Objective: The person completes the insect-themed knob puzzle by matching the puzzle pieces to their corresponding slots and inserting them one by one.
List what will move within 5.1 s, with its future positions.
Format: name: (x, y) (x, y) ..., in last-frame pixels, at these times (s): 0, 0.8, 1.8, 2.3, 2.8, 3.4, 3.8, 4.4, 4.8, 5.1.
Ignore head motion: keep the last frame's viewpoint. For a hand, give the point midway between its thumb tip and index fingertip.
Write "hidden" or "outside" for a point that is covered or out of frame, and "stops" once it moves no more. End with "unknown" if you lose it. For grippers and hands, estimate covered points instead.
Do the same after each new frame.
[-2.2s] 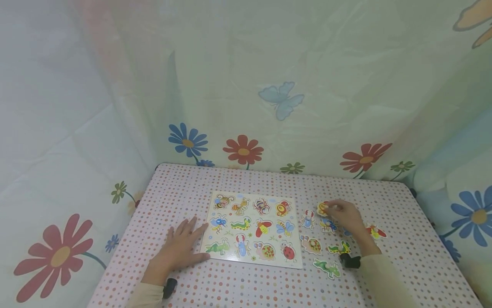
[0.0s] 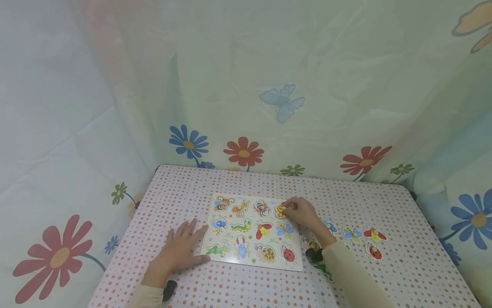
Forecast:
right hand: (294, 209) (294, 210) (305, 205) (320, 207) (338, 210) (344, 220) (342, 224) stops

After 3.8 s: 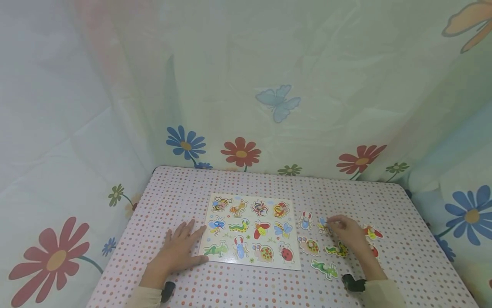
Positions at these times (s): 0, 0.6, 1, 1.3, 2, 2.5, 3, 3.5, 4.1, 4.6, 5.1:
blue fly puzzle piece: (324, 225) (324, 225) (324, 225) (323, 225) (310, 222) (295, 222) (279, 221) (262, 217) (237, 216) (220, 219) (216, 223)
right hand: (339, 223) (337, 226) (337, 226) (336, 225) (324, 222) (308, 221) (290, 222) (273, 218) (246, 218) (230, 220) (226, 225)

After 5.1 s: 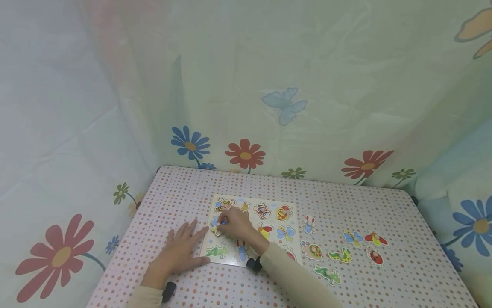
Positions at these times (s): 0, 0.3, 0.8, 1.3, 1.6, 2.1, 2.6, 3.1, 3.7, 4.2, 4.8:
right hand: (228, 226) (228, 227) (228, 228) (229, 226) (236, 224) (254, 221) (281, 222) (310, 223) (341, 239) (349, 250) (349, 255)

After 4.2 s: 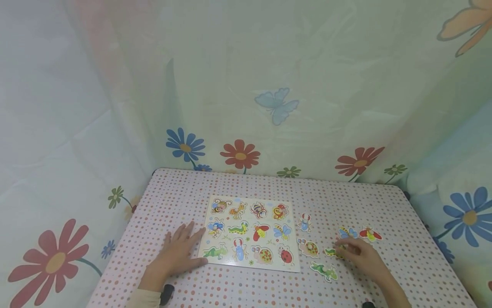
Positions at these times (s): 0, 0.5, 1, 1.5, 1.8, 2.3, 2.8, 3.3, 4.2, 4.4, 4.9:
green caterpillar puzzle piece: (334, 252) (336, 251) (336, 252) (336, 249) (329, 245) (308, 238) (284, 232) (260, 228) (237, 228) stops
right hand: (344, 246) (344, 251) (345, 252) (346, 248) (338, 244) (317, 238) (295, 232) (270, 229) (247, 228) stops

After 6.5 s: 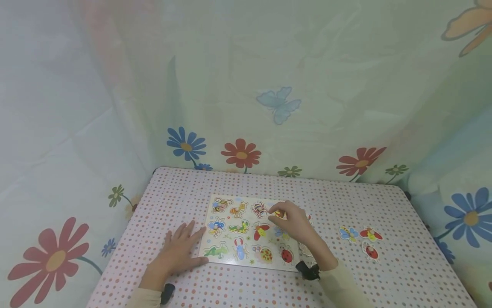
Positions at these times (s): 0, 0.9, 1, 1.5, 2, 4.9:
red-winged yellow insect puzzle piece: (371, 234) (371, 234) (371, 234) (371, 234) (370, 233) (291, 226)
right hand: (280, 216) (360, 221) (367, 223) (384, 228) (385, 231) (300, 225)

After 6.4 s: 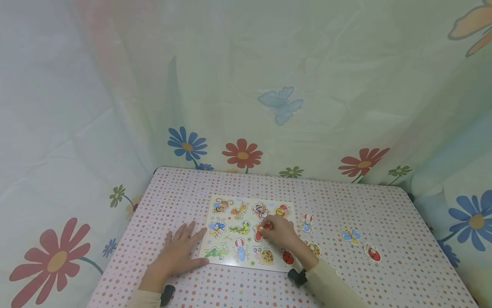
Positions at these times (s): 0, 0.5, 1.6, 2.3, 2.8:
right hand: (271, 230) (270, 230) (308, 218) (353, 228) (364, 234)

